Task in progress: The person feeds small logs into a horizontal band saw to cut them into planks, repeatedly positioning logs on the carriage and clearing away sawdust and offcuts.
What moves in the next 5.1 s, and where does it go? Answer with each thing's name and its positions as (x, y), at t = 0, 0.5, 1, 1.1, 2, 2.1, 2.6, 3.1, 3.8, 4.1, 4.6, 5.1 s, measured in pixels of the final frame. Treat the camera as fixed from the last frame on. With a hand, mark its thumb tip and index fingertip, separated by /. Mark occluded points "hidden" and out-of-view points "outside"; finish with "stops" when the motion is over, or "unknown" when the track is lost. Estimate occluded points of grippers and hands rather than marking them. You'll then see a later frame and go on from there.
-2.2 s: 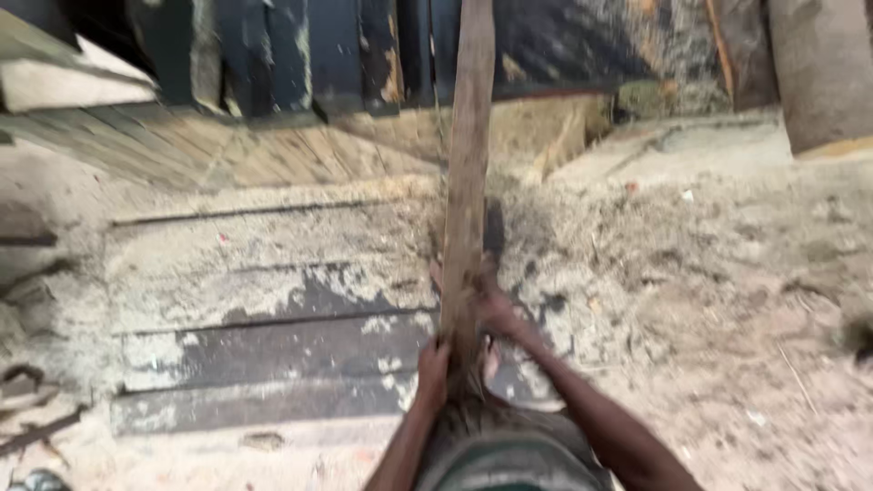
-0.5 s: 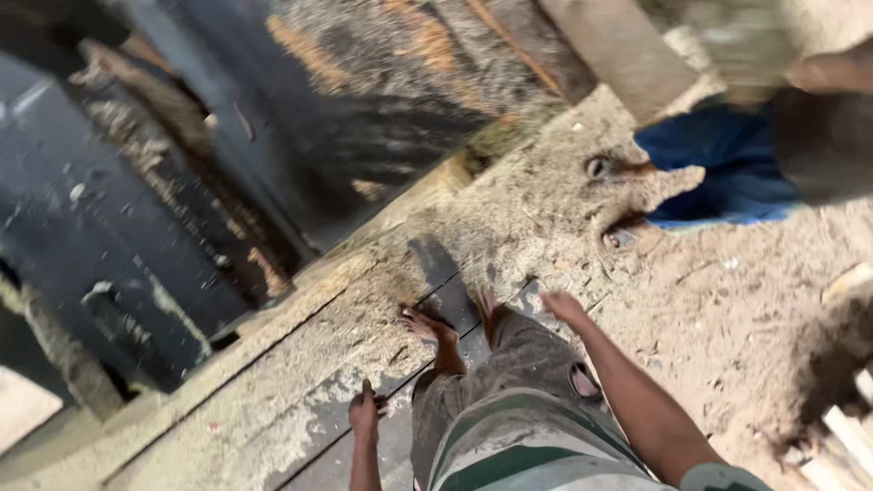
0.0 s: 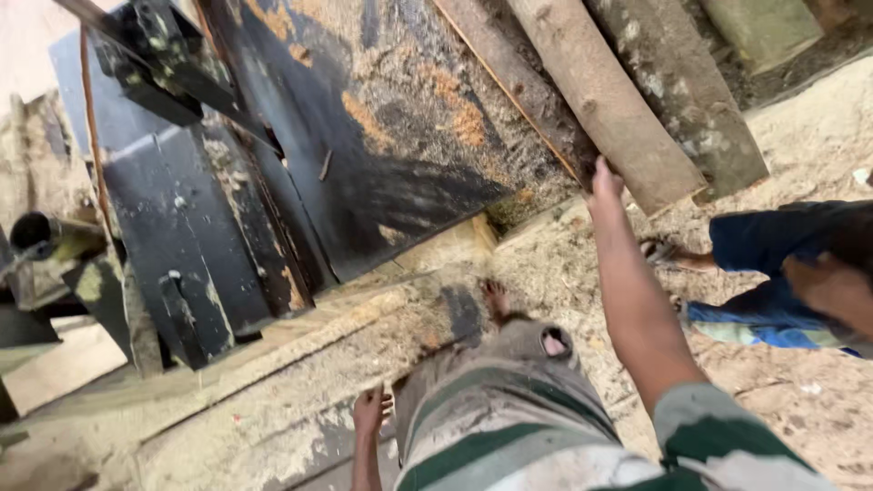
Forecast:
slender knotty log with a sawn edge: (516, 75) (412, 131) (353, 241) (344, 280) (252, 453) (238, 442) (179, 360) (144, 216) hidden hidden hidden hidden
left hand: (378, 374)/(380, 382) (410, 332)/(409, 339) (453, 358)/(438, 348) (458, 375)/(439, 363) outside outside (392, 434)/(386, 424) (303, 336)/(288, 306) (260, 287)/(240, 265) (280, 363)/(277, 333) (393, 340)/(395, 318) (447, 372)/(439, 366)
right hand: (592, 155)/(581, 165) (479, 252)/(476, 268) (508, 367)/(519, 362) (492, 365)/(518, 342) (387, 459)/(395, 405) (375, 455)/(384, 401) (359, 409)/(363, 352) (299, 294)/(298, 249) (444, 330)/(459, 316) (522, 470)/(530, 487) outside outside

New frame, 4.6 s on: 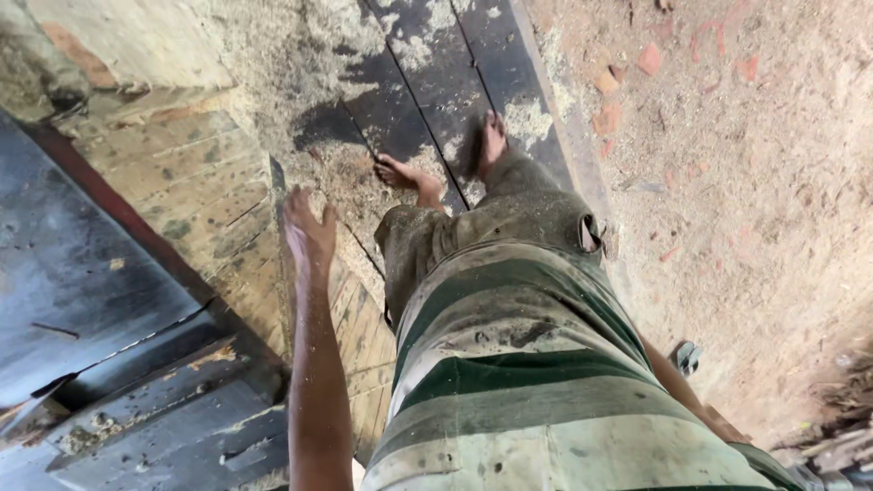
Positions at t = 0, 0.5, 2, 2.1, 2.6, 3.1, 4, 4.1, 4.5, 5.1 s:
left hand: (331, 204)/(307, 191) (401, 160)/(392, 166) (385, 147)/(378, 153) (387, 138)/(380, 144) (394, 130)/(387, 138) (393, 125)/(388, 134) (403, 210)/(399, 224) (401, 211)/(397, 225) (369, 241)/(371, 254) (295, 178)/(297, 178)
right hand: (572, 259)/(567, 266) (606, 43)/(600, 47) (592, 54)/(589, 64) (588, 57)/(586, 66) (566, 38)/(567, 48) (576, 44)/(577, 51) (578, 164)/(582, 166) (563, 160)/(567, 162) (449, 27)/(448, 43) outside

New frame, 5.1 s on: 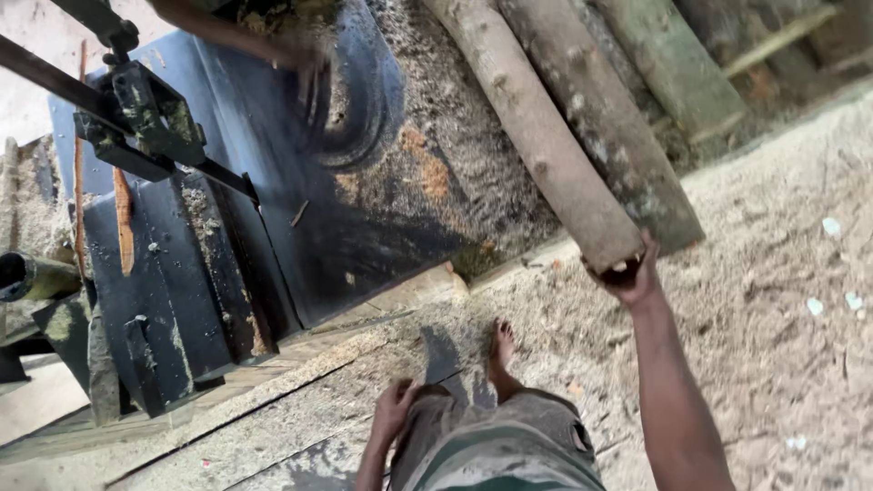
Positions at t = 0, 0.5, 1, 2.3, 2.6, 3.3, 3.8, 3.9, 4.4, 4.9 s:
thick curved gray-brown log: (529, 123) (470, 94) (424, 116) (348, 155) (390, 164) (401, 235) (399, 228) (389, 222) (370, 212) (372, 202)
left hand: (416, 380)/(416, 376) (494, 282)/(488, 288) (478, 221)/(499, 225) (443, 293)/(442, 291) (454, 285)/(455, 285) (493, 401)/(472, 382) (483, 379)/(473, 366) (476, 371)/(471, 359) (450, 358)/(446, 344) (449, 336)/(437, 322)
right hand: (653, 222)/(604, 228) (560, 246)/(579, 223) (489, 248)/(507, 186) (418, 284)/(450, 249) (425, 262)/(439, 260) (440, 375)/(467, 321) (429, 350)/(456, 311) (425, 343)/(453, 305) (402, 332)/(427, 295) (404, 313)/(427, 278)

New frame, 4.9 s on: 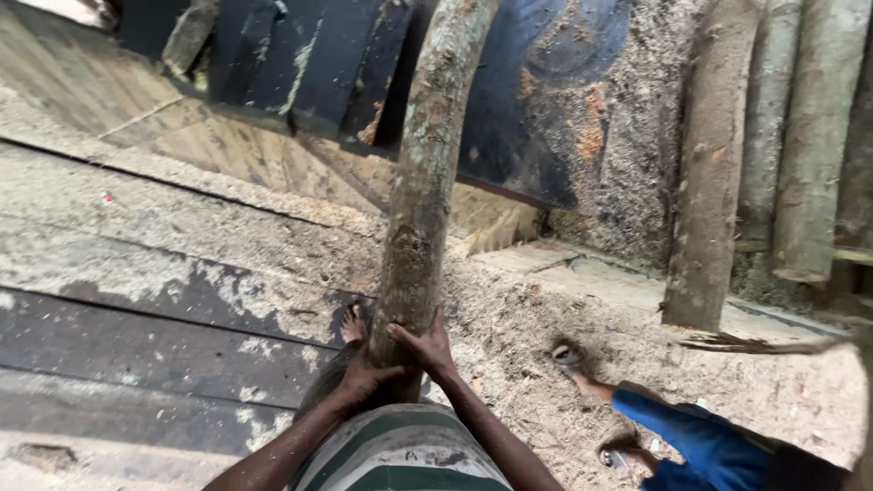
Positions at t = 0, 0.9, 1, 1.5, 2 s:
thick curved gray-brown log: (426, 184) (440, 110) (440, 109) (454, 65) (453, 18)
left hand: (404, 372)/(392, 340) (422, 296)/(382, 272) (421, 285)/(392, 262) (438, 210)/(413, 194) (462, 147)/(405, 123)
right hand: (397, 332)/(425, 305) (410, 254)/(441, 224) (409, 243)/(443, 218) (427, 163)/(461, 134) (439, 81)/(468, 58)

